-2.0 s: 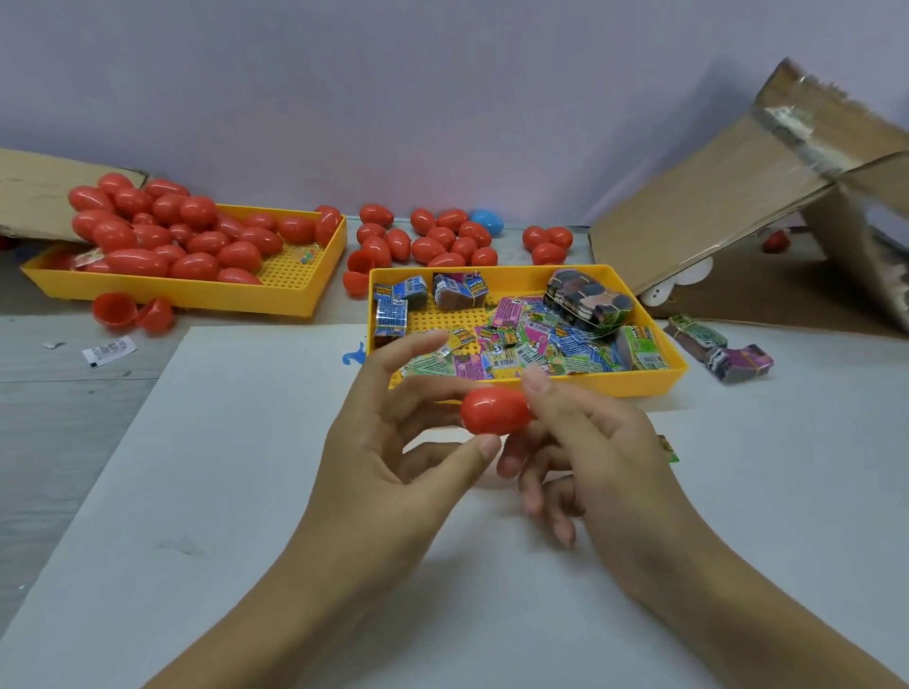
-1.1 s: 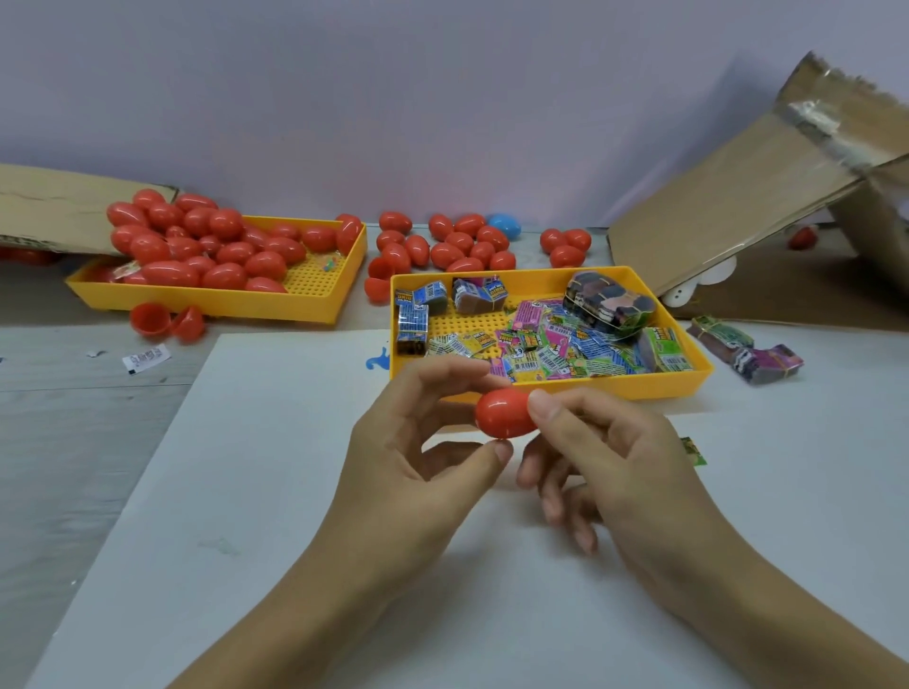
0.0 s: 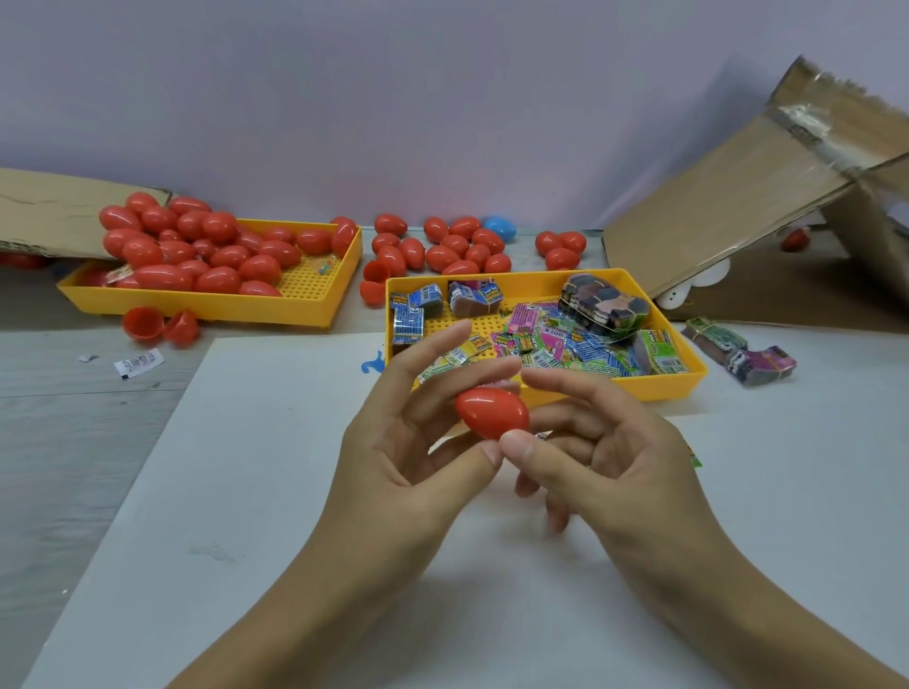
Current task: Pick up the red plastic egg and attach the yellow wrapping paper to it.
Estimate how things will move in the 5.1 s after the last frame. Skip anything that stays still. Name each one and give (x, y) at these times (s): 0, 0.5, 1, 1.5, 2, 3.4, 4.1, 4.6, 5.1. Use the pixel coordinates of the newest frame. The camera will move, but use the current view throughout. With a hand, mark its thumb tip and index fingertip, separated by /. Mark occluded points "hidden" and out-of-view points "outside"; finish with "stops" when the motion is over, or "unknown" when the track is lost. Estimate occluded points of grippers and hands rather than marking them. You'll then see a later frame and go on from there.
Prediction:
red plastic egg: (491, 412) (501, 427) (449, 409) (449, 398) (433, 409) (412, 402) (434, 412) (426, 405) (421, 394)
yellow printed wrapper sleeve: hidden hidden hidden hidden (532, 401) (527, 444) (528, 432) (502, 446) (523, 448)
left hand: (496, 446)/(471, 324) (495, 441)/(492, 415) (509, 432)/(482, 365) (489, 411)/(484, 353) (458, 401)/(468, 414) (482, 436)/(456, 382) (526, 464)/(470, 386) (528, 459)/(469, 377) (501, 459)/(463, 364)
right hand: (508, 445)/(516, 375) (485, 473)/(531, 431) (544, 433)/(537, 404) (519, 406)/(527, 332) (561, 393)/(565, 340) (540, 446)/(530, 479) (526, 471)/(519, 465) (512, 461)/(503, 387) (537, 432)/(544, 448)

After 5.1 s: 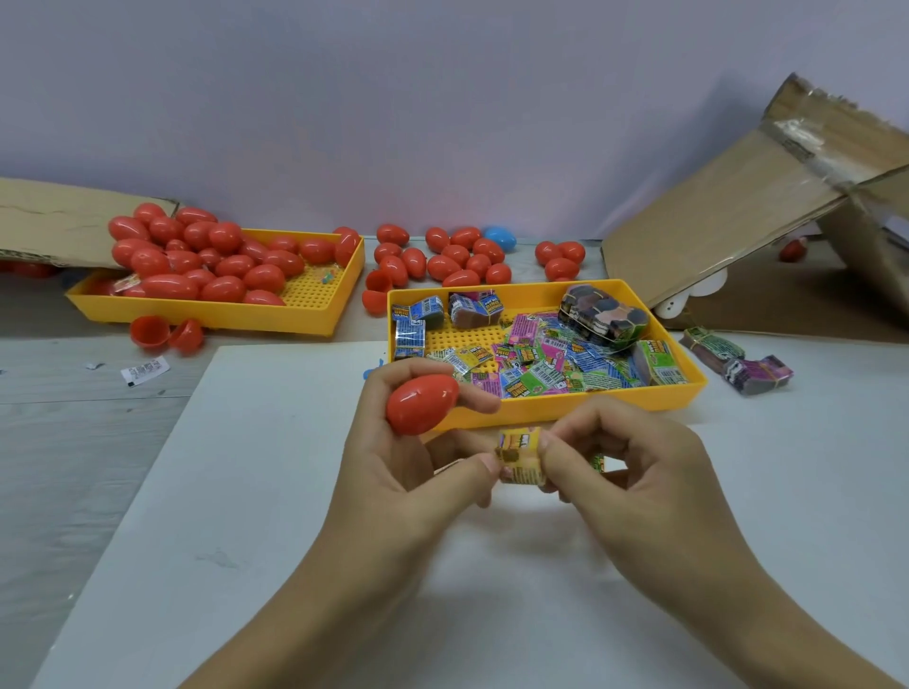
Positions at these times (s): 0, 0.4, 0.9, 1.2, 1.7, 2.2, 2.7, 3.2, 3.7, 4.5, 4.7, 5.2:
red plastic egg: (422, 403) (432, 412) (482, 443) (488, 441) (493, 443) (495, 454) (488, 436) (484, 423) (497, 428) (467, 399) (470, 401) (498, 426)
yellow printed wrapper sleeve: (521, 456) (522, 465) (530, 460) (528, 466) (538, 467) (538, 470) (531, 463) (528, 442) (540, 451) (505, 426) (508, 427) (530, 447)
left hand: (500, 467)/(463, 374) (506, 465)/(476, 387) (493, 440)/(529, 429) (497, 444)/(502, 420) (491, 419)/(518, 401) (514, 436)/(529, 411) (502, 444)/(511, 372) (505, 437)/(498, 387) (514, 440)/(500, 374) (468, 405)/(463, 357) (471, 402)/(466, 361) (503, 429)/(493, 369)
right hand: (535, 441)/(542, 456) (531, 452)/(512, 434) (540, 439)/(521, 413) (537, 443)/(519, 418) (548, 445)/(529, 438) (550, 446)/(529, 440) (531, 456)/(524, 423) (539, 460)/(541, 455) (553, 451)/(513, 420) (537, 454)/(518, 418) (545, 449)/(533, 423) (544, 461)/(528, 440)

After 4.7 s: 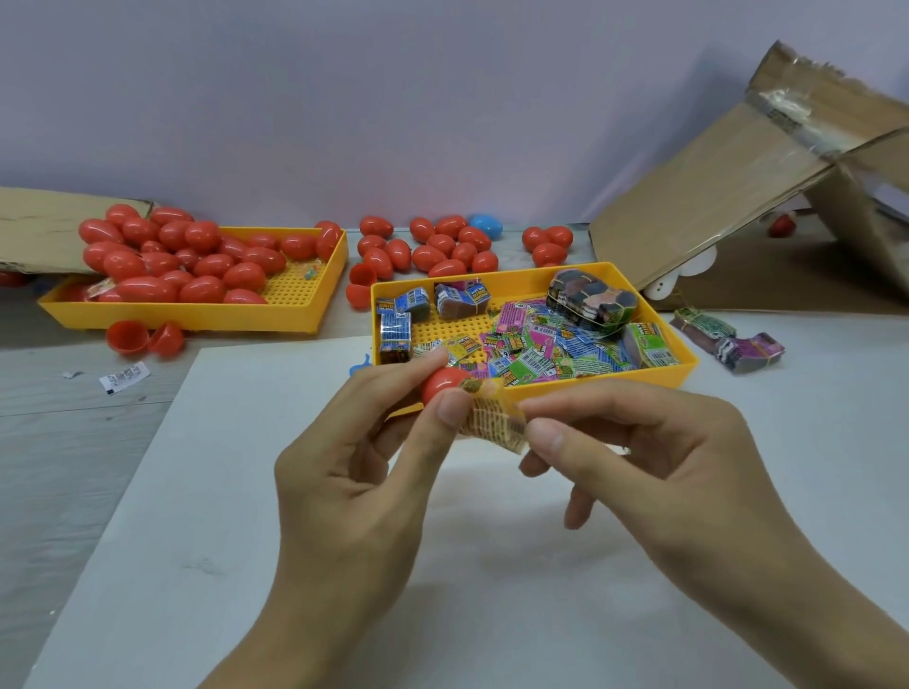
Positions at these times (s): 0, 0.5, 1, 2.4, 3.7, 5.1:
red plastic egg: (452, 393) (480, 418) (476, 418) (522, 438) (516, 437) (693, 196)
yellow printed wrapper sleeve: (491, 419) (515, 439) (513, 439) (536, 443) (530, 437) (689, 195)
left hand: (453, 395)/(447, 352) (485, 421)/(473, 359) (484, 421)/(471, 367) (531, 469)/(524, 378) (519, 475)/(515, 382) (499, 446)/(479, 390)
right hand: (530, 440)/(517, 413) (532, 452)/(515, 431) (566, 432)/(480, 446) (538, 411)/(492, 420) (540, 418)/(502, 440) (684, 226)/(730, 171)

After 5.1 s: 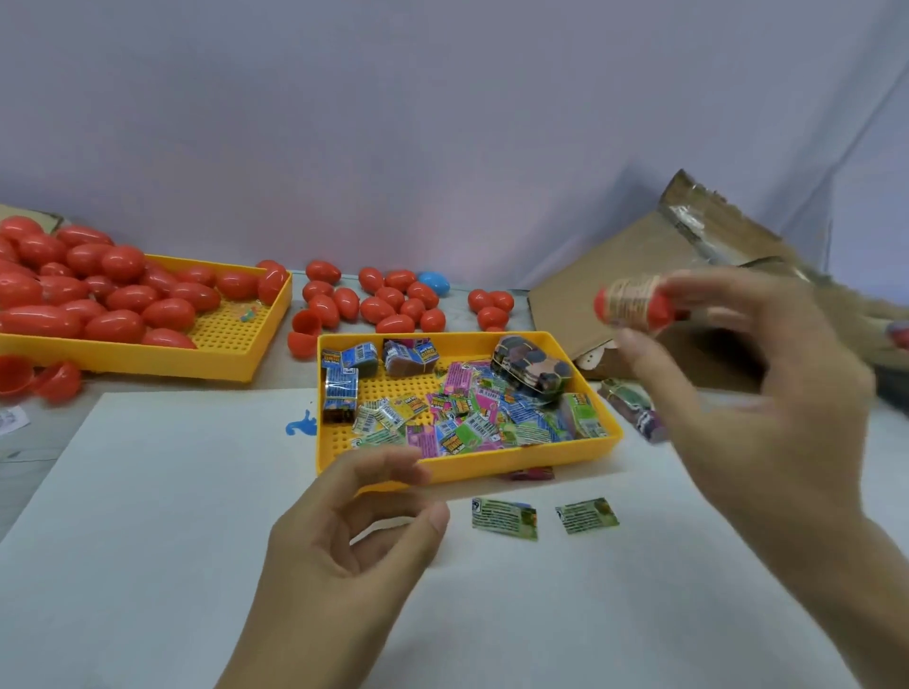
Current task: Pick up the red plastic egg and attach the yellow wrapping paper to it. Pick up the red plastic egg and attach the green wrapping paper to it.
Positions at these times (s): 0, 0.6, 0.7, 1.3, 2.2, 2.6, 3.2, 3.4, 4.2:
red plastic egg: (168, 340) (168, 340) (168, 340) (260, 372) (431, 431) (439, 493) (460, 494) (436, 501) (442, 476)
left hand: (451, 522)/(436, 465) (450, 506)/(436, 483) (436, 491)/(430, 480) (216, 246)/(227, 232) (475, 471)/(441, 417) (487, 533)/(434, 468) (476, 545)/(458, 458) (421, 454)/(449, 495) (391, 449)/(446, 488)
right hand: (627, 328)/(664, 290) (600, 365)/(572, 354) (456, 480)/(426, 469) (408, 530)/(386, 536) (464, 478)/(412, 502) (481, 493)/(458, 556) (496, 455)/(488, 556) (453, 503)/(461, 541) (465, 505)/(450, 453)

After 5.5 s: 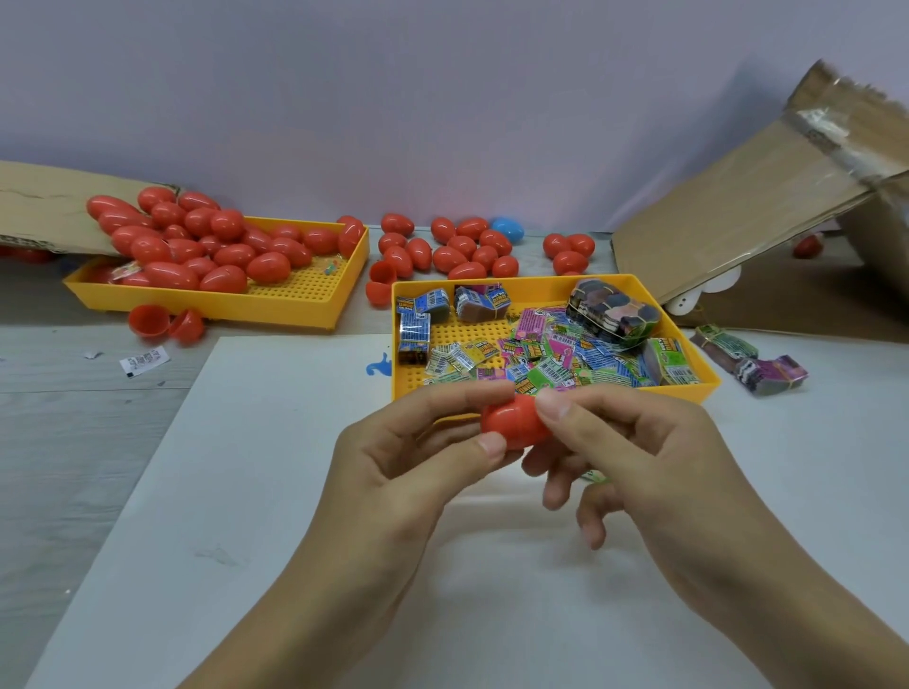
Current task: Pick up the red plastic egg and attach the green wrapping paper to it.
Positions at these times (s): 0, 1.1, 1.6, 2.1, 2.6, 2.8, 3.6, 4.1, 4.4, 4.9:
red plastic egg: (517, 422) (490, 414) (500, 433) (492, 436) (458, 482) (450, 462) (435, 473) (424, 475) (445, 495) (457, 516)
green printed wrapper sleeve: (594, 476) (594, 476) (573, 459) (572, 456) (526, 456) (541, 442) (527, 450) (504, 451) (512, 471) (508, 443)
yellow and blue printed wrapper: hidden hidden hidden hidden (501, 490) (529, 485) hidden hidden hidden hidden
left hand: (499, 456)/(512, 392) (488, 430)/(487, 384) (493, 441)/(498, 398) (512, 445)/(510, 406) (482, 449)/(515, 468) (517, 448)/(532, 469) (518, 451)/(531, 458) (499, 438)/(503, 449) (513, 461)/(515, 454) (546, 467)/(549, 482)
right hand: (532, 399)/(523, 420) (583, 396)/(573, 392) (564, 456)/(578, 458) (564, 454)/(589, 454) (515, 475)/(525, 430) (542, 445)/(537, 399) (537, 441)/(520, 399) (512, 470)/(522, 459) (501, 477)/(505, 478) (523, 450)/(495, 451)

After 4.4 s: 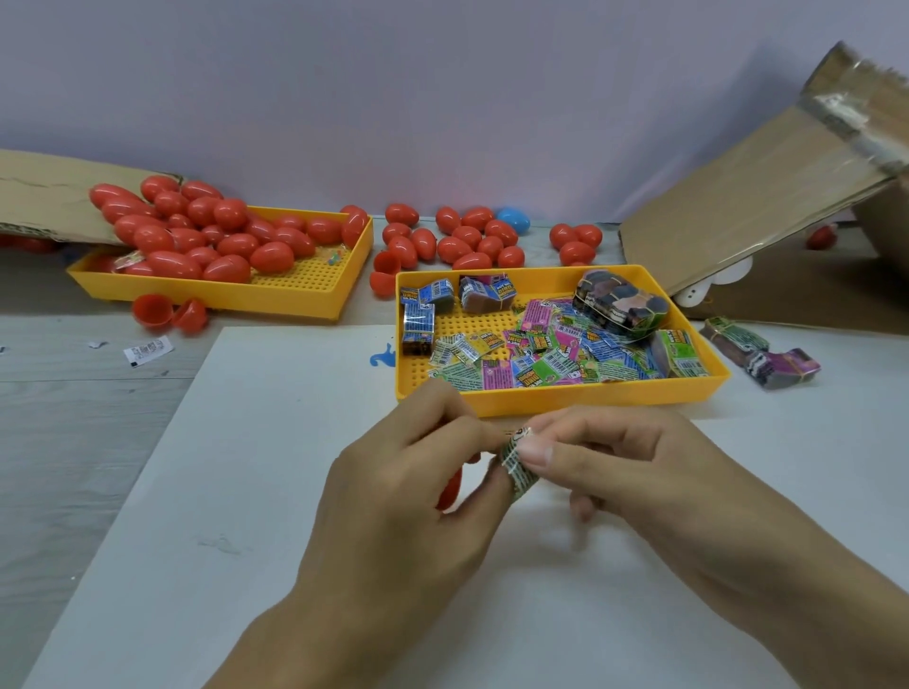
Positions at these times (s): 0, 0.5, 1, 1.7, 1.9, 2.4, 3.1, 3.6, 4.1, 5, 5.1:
red plastic egg: (449, 486) (462, 507) (427, 475) (423, 476) (431, 487) (448, 498) (455, 499) (450, 480) (462, 405) (488, 422) (490, 421)
green printed wrapper sleeve: (518, 462) (515, 432) (492, 437) (505, 432) (505, 452) (505, 449) (509, 452) (512, 458) (533, 438) stops
left hand: (518, 453)/(521, 445) (552, 459)/(555, 474) (492, 446)/(473, 475) (480, 439)/(465, 467) (490, 446)/(467, 474) (505, 453)/(479, 484) (515, 471)/(496, 491) (528, 484)/(514, 474) (507, 426)/(484, 377) (509, 443)/(514, 392) (510, 441)/(519, 387)
right hand: (507, 469)/(510, 469) (529, 442)/(500, 443) (492, 465)/(520, 404) (506, 471)/(508, 389) (510, 485)/(487, 404) (517, 473)/(490, 412) (523, 459)/(489, 431) (520, 460)/(514, 461) (547, 425)/(525, 411) (555, 419)/(540, 438) (536, 424)/(531, 434)

